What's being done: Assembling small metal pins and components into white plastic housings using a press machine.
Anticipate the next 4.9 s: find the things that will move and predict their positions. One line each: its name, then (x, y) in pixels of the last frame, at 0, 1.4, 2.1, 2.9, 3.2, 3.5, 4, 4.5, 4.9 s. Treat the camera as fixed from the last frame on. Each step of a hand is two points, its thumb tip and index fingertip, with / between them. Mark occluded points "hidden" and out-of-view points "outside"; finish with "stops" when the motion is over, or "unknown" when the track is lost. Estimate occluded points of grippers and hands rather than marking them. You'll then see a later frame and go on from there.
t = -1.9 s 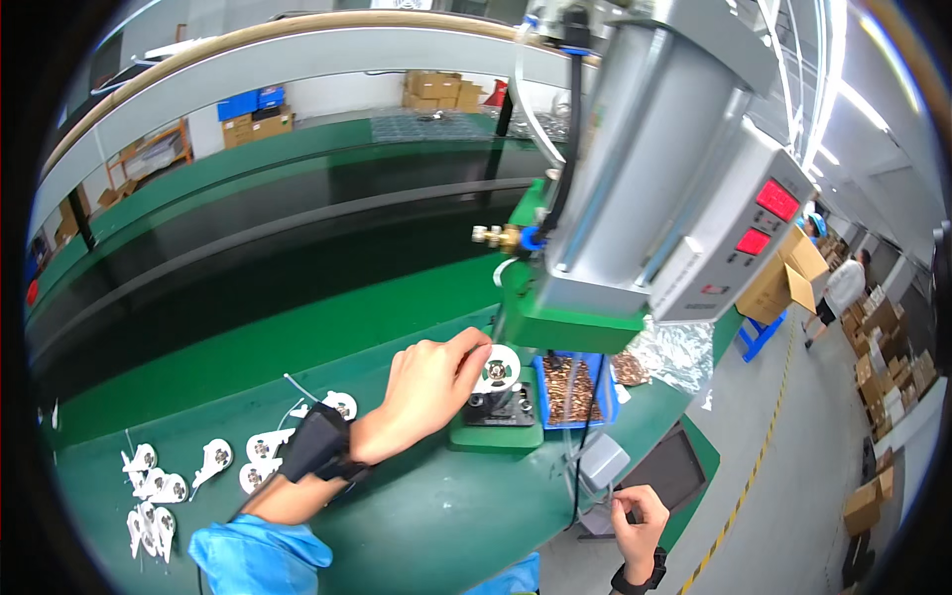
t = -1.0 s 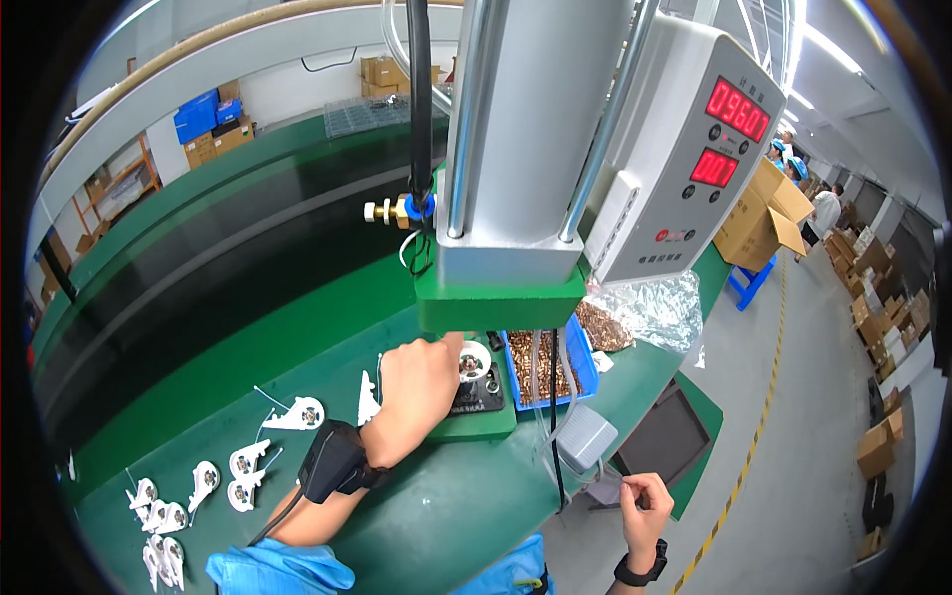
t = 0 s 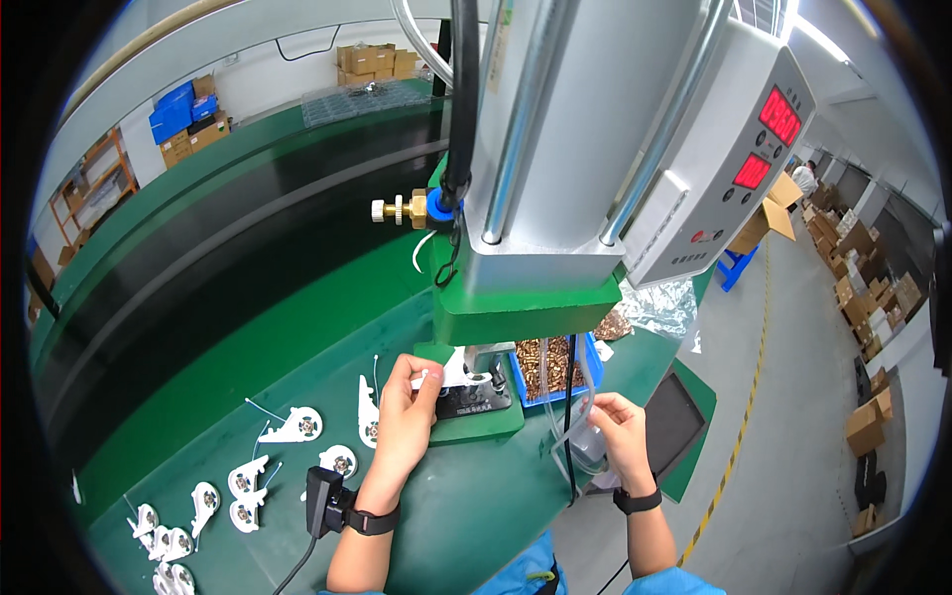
white plastic housing: (455, 372) (474, 362) (468, 367) (380, 296) hidden hidden hidden hidden hidden
white plastic housing: (367, 416) (367, 416) (367, 416) (367, 416) (383, 394) (483, 356) (477, 362) (481, 363) (470, 367)
left hand: (429, 365)/(431, 371) (436, 364)/(436, 370) (433, 365)/(436, 373) (358, 360)/(346, 318) (370, 388)/(362, 380) (459, 349)/(458, 340) (455, 360)/(446, 363) (458, 355)/(451, 339) (446, 367)/(445, 367)
right hand: (581, 404)/(578, 396) (515, 358)/(513, 335) (528, 363)/(533, 352) (550, 352)/(551, 351) (581, 373)/(583, 366) (584, 395)/(587, 386) (589, 406)/(593, 398) (570, 397)/(570, 393) (591, 390)/(587, 377)

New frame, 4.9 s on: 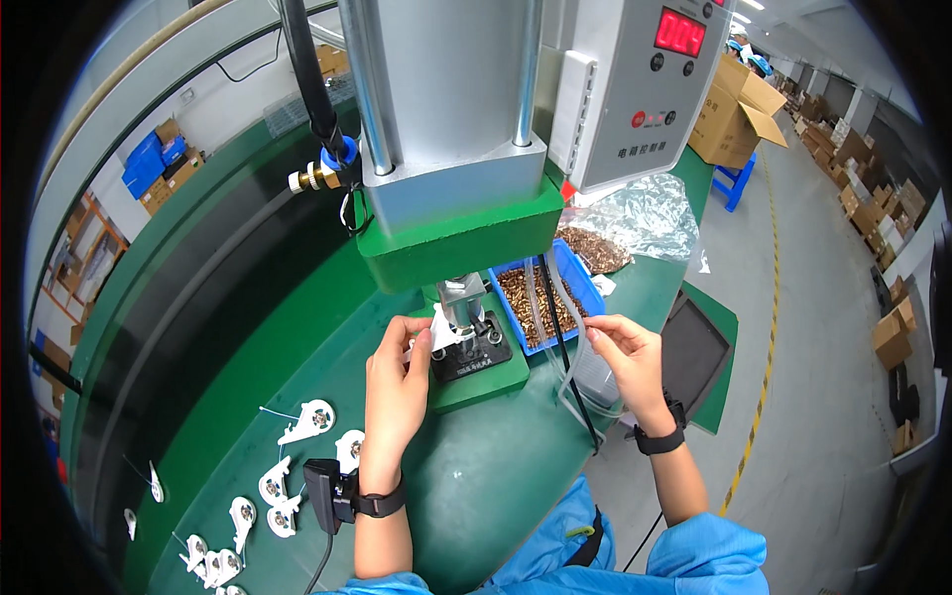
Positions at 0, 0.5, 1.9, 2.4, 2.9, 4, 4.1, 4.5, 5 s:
white plastic housing: (448, 327) (457, 321) (458, 324) (482, 300) (364, 197) (364, 197) (364, 197) (364, 197) hidden
white plastic housing: (156, 485) (156, 485) (156, 485) (156, 485) (156, 485) (434, 313) stops
left hand: (420, 332)/(422, 332) (421, 326)/(428, 326) (421, 325)/(426, 330) (413, 309)/(420, 309) (220, 350)/(220, 352) (426, 286)/(434, 287) (428, 285)/(434, 288) (425, 291)/(429, 302) (428, 312)/(400, 278)
right hand: (579, 331)/(573, 319) (488, 323)/(486, 311) (535, 306)/(532, 300) (539, 311)/(538, 307) (539, 298)/(543, 294) (605, 335)/(608, 328) (605, 337)/(609, 330) (586, 338)/(592, 333) (586, 344)/(592, 340)

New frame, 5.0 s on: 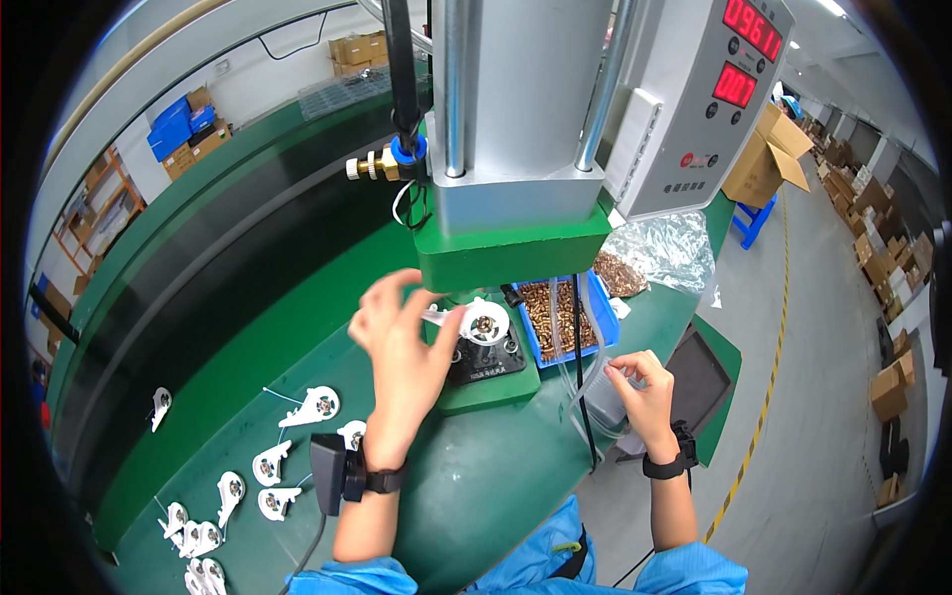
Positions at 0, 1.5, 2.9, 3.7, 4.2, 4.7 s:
white plastic housing: (479, 321) (502, 319) (486, 311) (474, 319) (470, 315) (468, 322)
left hand: (455, 320)/(432, 283) (477, 332)/(467, 319) (435, 300)/(430, 289) (428, 302)/(435, 311) (432, 300)/(438, 310) (422, 310)/(430, 320)
right hand: (602, 369)/(609, 366) (603, 377)/(607, 372) (580, 351)/(582, 347) (521, 323)/(520, 312) (477, 313)/(479, 302) (569, 337)/(570, 315)

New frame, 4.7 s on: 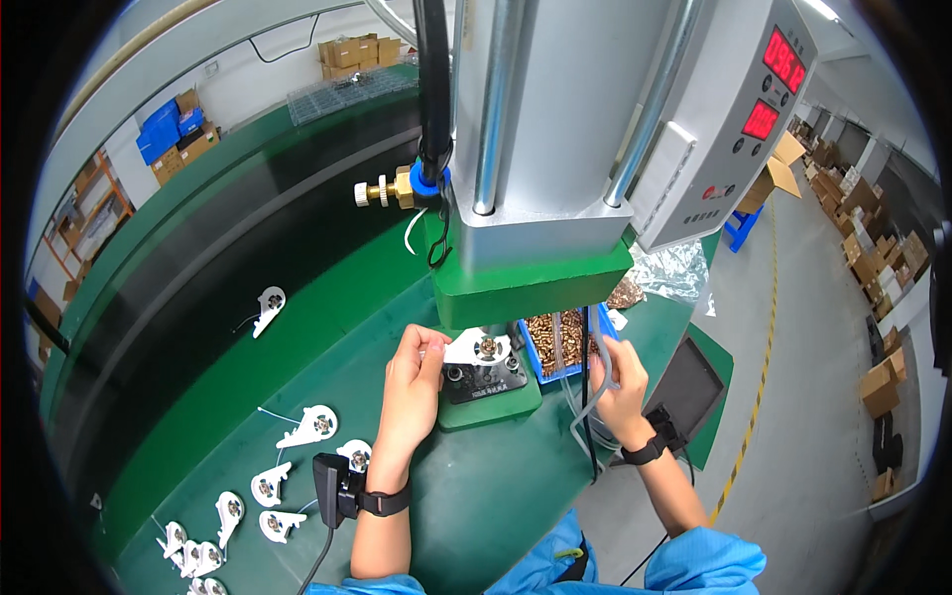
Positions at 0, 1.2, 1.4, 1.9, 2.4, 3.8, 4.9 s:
white plastic housing: (479, 348) (389, 246) (389, 246) hidden hidden hidden hidden
white plastic housing: (269, 308) (269, 308) (316, 263) (522, 335) (525, 335) (483, 340) (475, 339)
left hand: (429, 336)/(437, 346) (318, 258)/(297, 255) (302, 280)/(293, 276) (421, 327)/(419, 326) (455, 330)/(450, 324) (445, 339)/(441, 350) (443, 343)/(437, 353)
right hand: (581, 357)/(582, 335) (567, 350)/(571, 338) (582, 360)/(587, 351) (590, 380)/(597, 373) (595, 384)/(602, 378) (536, 352)/(536, 342) (580, 337)/(585, 320)

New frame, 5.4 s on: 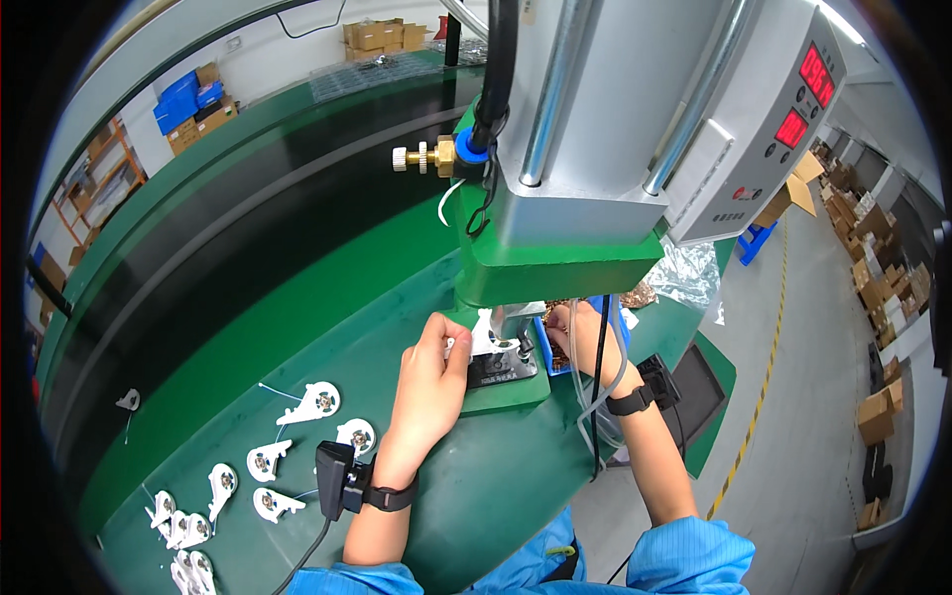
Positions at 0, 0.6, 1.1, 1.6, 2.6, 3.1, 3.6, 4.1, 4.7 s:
white plastic housing: (489, 333) (358, 240) (358, 240) (358, 240) (358, 240) hidden hidden hidden hidden
white plastic housing: (314, 403) (318, 400) (500, 319) (500, 330) (494, 331) (494, 331) (480, 336) (481, 334) (344, 219)
left hand: (458, 335)/(453, 346) (316, 394)/(298, 384) (472, 301)/(473, 292) (476, 313)/(477, 302) (451, 327)/(463, 324) (451, 327)/(464, 325) (446, 332)/(453, 338) (450, 329)/(463, 331) (273, 274)/(251, 256)
right hand: (546, 328)/(552, 322) (593, 329)/(593, 319) (598, 346)/(600, 335) (583, 367)/(586, 362) (514, 332)/(516, 321) (521, 322)/(521, 290) (580, 334)/(581, 318) (552, 320)/(555, 309) (603, 341)/(604, 331)

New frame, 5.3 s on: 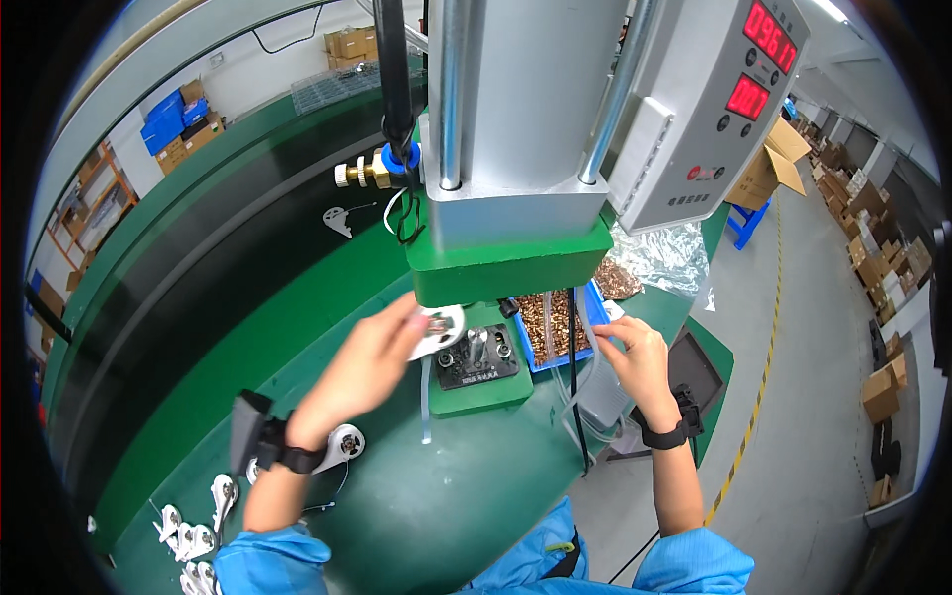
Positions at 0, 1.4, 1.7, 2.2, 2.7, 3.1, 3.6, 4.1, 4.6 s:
white plastic housing: (436, 327) (456, 336) (462, 339) (463, 335) (463, 336) (460, 336) (455, 340) (459, 340) (403, 279)
left hand: (416, 320)/(419, 297) (424, 334)/(419, 345) (432, 330)/(430, 346) (434, 333)/(430, 347) (436, 334)/(431, 346) (435, 331)/(431, 345) (425, 335)/(421, 354) (431, 333)/(425, 351) (352, 284)/(358, 309)
right hand: (589, 339)/(590, 329) (581, 354)/(578, 339) (561, 370)/(559, 360) (474, 330)/(480, 319) (477, 327)/(475, 318) (481, 337)/(473, 318) (569, 336)/(572, 305) (577, 338)/(578, 326) (598, 356)/(601, 337)

